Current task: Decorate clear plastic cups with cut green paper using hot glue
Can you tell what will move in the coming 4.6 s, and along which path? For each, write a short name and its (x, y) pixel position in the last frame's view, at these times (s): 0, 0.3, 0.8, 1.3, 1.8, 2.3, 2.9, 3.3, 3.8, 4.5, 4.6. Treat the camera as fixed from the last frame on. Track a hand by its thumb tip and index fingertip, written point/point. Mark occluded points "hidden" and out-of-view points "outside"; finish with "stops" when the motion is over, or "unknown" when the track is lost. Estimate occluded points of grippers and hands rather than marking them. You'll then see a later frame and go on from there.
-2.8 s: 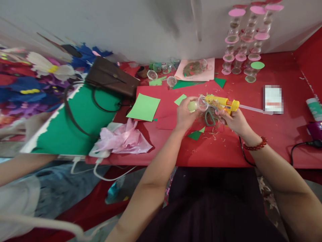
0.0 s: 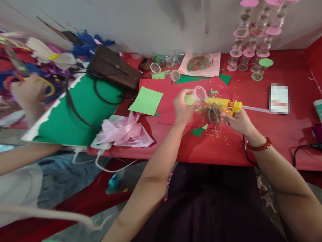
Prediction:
clear plastic cup hourglass with green base: (195, 96) (194, 96) (193, 95) (193, 95) (193, 95) (194, 95) (197, 97) (199, 98) (202, 100) (198, 98) (197, 97)
yellow hot glue gun: (225, 104) (226, 103) (225, 103) (227, 102) (229, 102) (230, 100) (233, 99) stops
left hand: (201, 100)/(194, 93) (201, 99)/(193, 93) (202, 98)/(192, 93) (203, 98)/(192, 92) (204, 97)/(192, 92) (203, 98)/(193, 92) (204, 101)/(196, 94) (205, 102)/(198, 95) (207, 106)/(201, 97) (204, 103)/(196, 94) (204, 102)/(196, 94)
right hand: (216, 111)/(218, 112) (217, 110)/(218, 112) (217, 110)/(219, 111) (218, 108)/(221, 110) (219, 107)/(220, 109) (221, 105)/(223, 109) (222, 102)/(227, 110) stops

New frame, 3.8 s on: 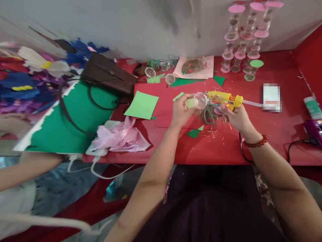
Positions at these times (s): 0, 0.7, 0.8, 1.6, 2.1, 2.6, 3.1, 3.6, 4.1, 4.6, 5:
clear plastic cup hourglass with green base: (196, 102) (193, 100) (192, 99) (188, 97) (177, 92) (159, 90) (160, 89) (163, 88) (174, 90) (191, 98) (191, 100)
yellow hot glue gun: (226, 99) (225, 99) (225, 99) (222, 102) (233, 100) (239, 107) stops
small light green paper square: (178, 97) (178, 97) (178, 97) (178, 97) (178, 97) (178, 97) (178, 97) (179, 97) (195, 86) (198, 94) (192, 94)
left hand: (202, 107)/(196, 99) (199, 105)/(191, 96) (198, 104)/(190, 96) (195, 100)/(187, 94) (186, 94)/(174, 89) (158, 84)/(154, 92) (159, 86)/(156, 91) (162, 86)/(159, 90) (179, 88)/(171, 87) (200, 101)/(191, 94) (201, 100)/(192, 95)
right hand: (216, 103)/(223, 110) (217, 103)/(223, 111) (217, 104)/(222, 110) (214, 107)/(214, 108) (229, 107)/(231, 103) (242, 109)/(242, 106) (185, 97)/(181, 94) (187, 97)/(183, 91) (204, 82)/(204, 83) (210, 97)/(206, 97) (200, 104)/(195, 102)

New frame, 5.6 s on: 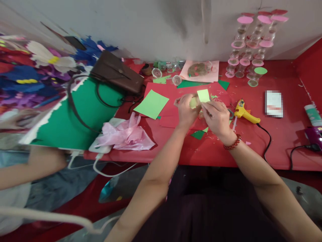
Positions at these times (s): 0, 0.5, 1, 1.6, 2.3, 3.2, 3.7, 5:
clear plastic cup hourglass with green base: (197, 102) (198, 102) (199, 106) (202, 107) (207, 101) (198, 95) (201, 99) (204, 112)
small light green paper square: (203, 96) (201, 96) (200, 95) (206, 97) (206, 107) (202, 100) (205, 105) (205, 102)
left hand: (202, 103)/(198, 98) (203, 101)/(195, 95) (197, 97)/(198, 100) (197, 93)/(203, 103) (201, 105)/(200, 102) (196, 105)/(194, 102) (200, 106)/(199, 103) (201, 106)/(200, 103)
right hand: (204, 106)/(199, 105) (217, 99)/(210, 88) (203, 114)/(208, 86) (213, 103)/(211, 105) (210, 104)/(213, 107) (213, 100)/(217, 102) (207, 107)/(211, 107) (213, 106)/(212, 104)

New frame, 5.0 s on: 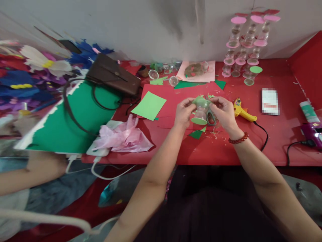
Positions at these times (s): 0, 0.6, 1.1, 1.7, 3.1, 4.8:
clear plastic cup hourglass with green base: (201, 112) (202, 110) (201, 108) (201, 107) (199, 107) (207, 116)
small light green paper square: (201, 101) (207, 99) (206, 99) (203, 96) (201, 99) (212, 106)
left hand: (198, 106)/(197, 103) (205, 103)/(205, 105) (205, 105)/(203, 104) (207, 108)/(200, 105) (208, 109)/(198, 93) (211, 123)/(208, 107)
right hand: (210, 105)/(209, 104) (214, 101)/(212, 102) (214, 100)/(210, 102) (213, 101)/(210, 105) (210, 106)/(202, 107) (214, 101)/(213, 103)

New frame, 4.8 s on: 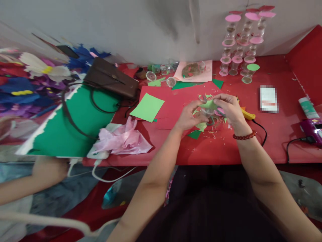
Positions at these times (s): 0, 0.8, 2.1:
clear plastic cup hourglass with green base: (205, 116) hidden (202, 106)
small light green paper square: (209, 106) (199, 97) (211, 96)
right hand: (211, 100)/(210, 103) (205, 104)/(199, 107) (218, 89)/(219, 103)

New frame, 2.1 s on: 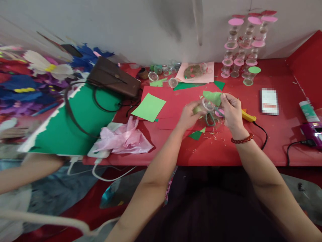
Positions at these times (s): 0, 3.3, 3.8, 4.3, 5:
clear plastic cup hourglass with green base: (203, 107) (173, 96) (173, 96) (177, 96) (182, 95)
small light green paper square: (213, 97) (150, 78) stops
small clear plastic cup: (203, 69) hidden hidden hidden (192, 65)
left hand: (207, 112)/(206, 103) (177, 94)/(171, 95) (177, 94)/(172, 93) (180, 94)/(175, 93) (186, 96)/(179, 91)
right hand: (221, 91)/(221, 105) (193, 63)/(189, 61) unknown

